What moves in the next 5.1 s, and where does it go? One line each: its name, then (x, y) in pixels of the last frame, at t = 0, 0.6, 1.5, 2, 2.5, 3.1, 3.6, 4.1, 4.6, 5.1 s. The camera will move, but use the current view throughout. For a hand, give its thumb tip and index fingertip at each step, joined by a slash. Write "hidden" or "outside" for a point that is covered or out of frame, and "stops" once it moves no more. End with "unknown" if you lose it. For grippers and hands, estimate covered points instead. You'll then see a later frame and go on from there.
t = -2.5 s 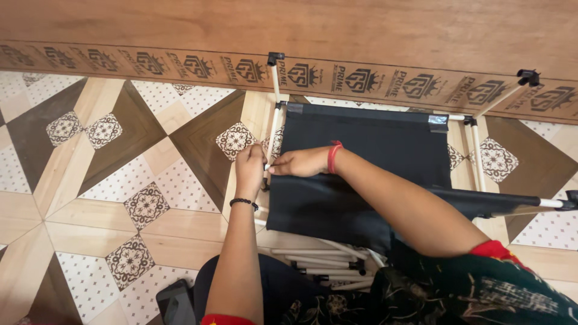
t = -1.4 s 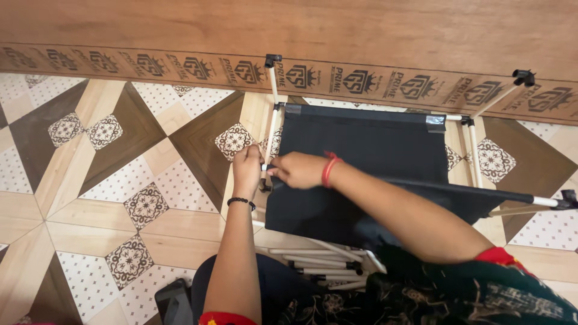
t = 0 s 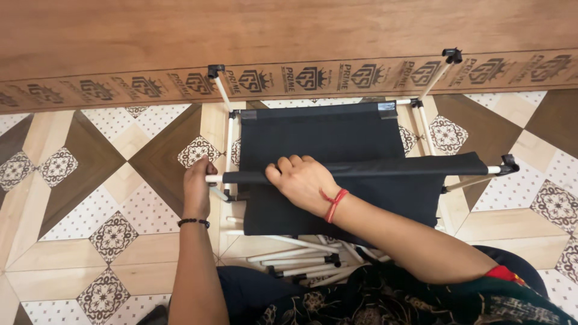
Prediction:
black fabric shelf with white rods: (348, 200) (345, 191) (348, 192) (351, 187) (342, 174) (323, 129) (318, 131) (312, 121) stops
left hand: (203, 158)/(210, 173) (204, 156)/(212, 171) (277, 173)/(273, 160) (274, 167)/(262, 168) (291, 130)/(277, 123) (233, 100)/(220, 88) (227, 90)/(230, 101) (192, 66)/(185, 69) (199, 73)/(202, 78) (200, 74)/(201, 78)
right hand: (283, 181)/(278, 172) (275, 174)/(268, 164) (502, 136)/(527, 128) (508, 154)/(493, 156) (359, 124)/(362, 104) (303, 93)/(298, 82) (273, 96)/(269, 80) (257, 74)/(246, 66) stops

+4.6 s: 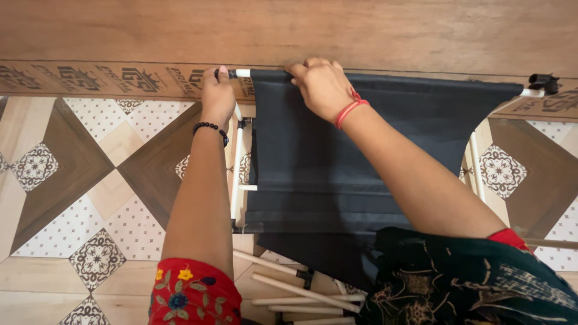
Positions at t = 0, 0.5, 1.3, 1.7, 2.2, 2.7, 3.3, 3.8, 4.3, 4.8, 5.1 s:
black fabric shelf with white rods: (361, 144) (363, 145) (361, 142) (355, 141) (356, 138) (362, 130) (364, 132) (361, 130) stops
left hand: (222, 67)/(225, 71) (223, 68)/(224, 71) (224, 69)/(226, 73) (224, 69)/(224, 71) (226, 67)/(215, 68) (305, 151)/(296, 145) (455, 83)/(454, 73) (419, 85)/(420, 81) (419, 79)/(419, 78) stops
right hand: (296, 79)/(289, 70) (296, 82)/(288, 72) (293, 80)/(284, 70) (290, 80)/(280, 72) (287, 81)/(281, 71) (395, 81)/(400, 67) (545, 83)/(550, 67) (554, 77)/(560, 66) (550, 82)/(556, 71) (554, 80)/(559, 69) (555, 78)/(556, 70)

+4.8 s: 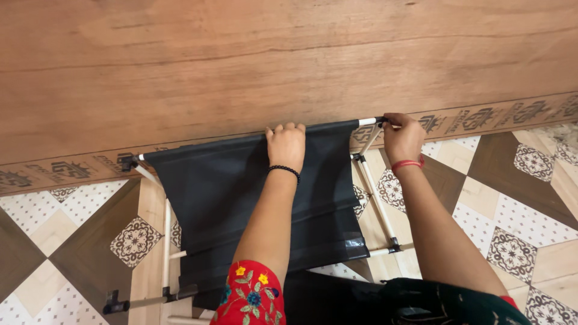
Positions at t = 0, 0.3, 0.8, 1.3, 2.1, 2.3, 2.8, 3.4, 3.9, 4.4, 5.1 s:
black fabric shelf with white rods: (258, 182) (258, 183) (257, 181) (259, 182) (269, 176) (268, 176) (268, 177) (259, 180) (256, 182) (242, 190) (196, 224)
left hand: (296, 133)/(296, 133) (296, 133)/(297, 134) (299, 132)/(299, 131) (297, 129)/(298, 131) (317, 128)/(317, 127) (312, 130)/(313, 129) (307, 131)/(308, 130) (309, 195)/(302, 168) (243, 317)/(237, 298) (211, 290)/(210, 281) (150, 256)/(167, 240)
right hand: (386, 122)/(387, 114) (385, 121)/(384, 115) (385, 121)/(385, 115) (386, 124)/(385, 116) (385, 122)/(383, 115) (385, 123)/(382, 115) (385, 122)/(384, 116) (364, 124)/(366, 117) (256, 227)/(251, 219) (249, 230)/(243, 222) (246, 255)/(228, 238)

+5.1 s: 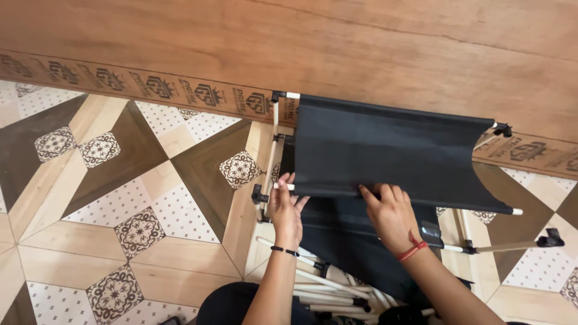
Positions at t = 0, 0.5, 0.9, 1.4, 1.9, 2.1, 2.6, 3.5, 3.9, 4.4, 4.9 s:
left hand: (280, 181)/(289, 174) (276, 184)/(288, 180) (274, 190)/(285, 181) (248, 202)/(240, 195) (262, 194)/(258, 185) (264, 193)/(260, 184) stops
right hand: (370, 205)/(360, 185) (351, 205)/(343, 185) (342, 207)/(328, 185) (345, 211)/(328, 191) (345, 214)/(329, 194) (345, 214)/(327, 194) (340, 215)/(324, 193) (331, 208)/(324, 195) (330, 206)/(323, 195) (325, 206)/(320, 191) (313, 208)/(311, 194)

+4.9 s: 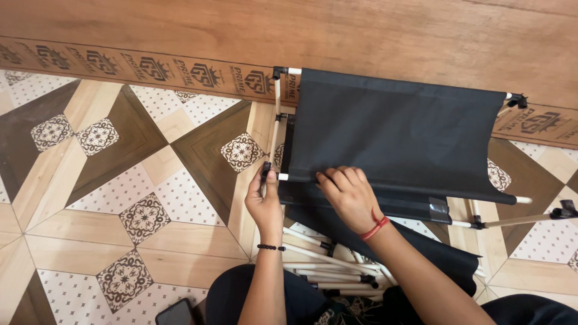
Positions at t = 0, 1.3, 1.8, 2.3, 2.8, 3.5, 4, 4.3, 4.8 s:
black fabric shelf with white rods: (393, 135) (391, 139) (391, 139) (391, 139) (388, 144) (370, 141) (377, 142) stops
left hand: (272, 172)/(268, 165) (270, 183)/(247, 172) (354, 216)/(349, 200) (502, 232)/(516, 217) (529, 229)/(537, 197) (520, 210)/(519, 205) (544, 213)/(545, 207) stops
right hand: (321, 189)/(319, 175) (461, 290)/(449, 258) outside outside outside (550, 229)/(571, 219) (556, 221)/(552, 224) stops

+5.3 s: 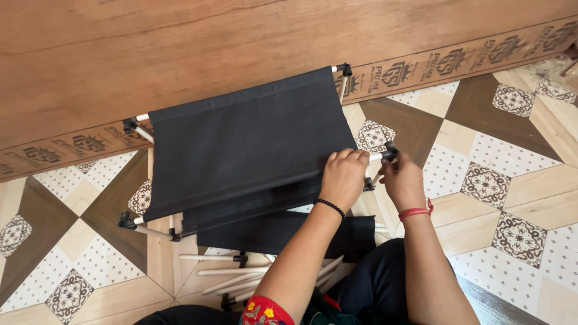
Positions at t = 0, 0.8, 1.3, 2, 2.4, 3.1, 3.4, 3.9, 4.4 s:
left hand: (361, 166)/(367, 155) (376, 163)/(370, 158) (372, 162)/(370, 159) (373, 162)/(365, 151) (371, 160)/(364, 158) (370, 162)/(364, 155) (364, 163)/(363, 156) (359, 172)/(350, 142) (247, 254)/(236, 233)
right hand: (385, 161)/(388, 163) (384, 160)/(392, 149) (386, 161)/(390, 151) (383, 160)/(394, 147) (380, 161)/(389, 152) (379, 161)/(393, 147) (377, 164)/(389, 149) (376, 164)/(390, 148) (371, 166)/(393, 149)

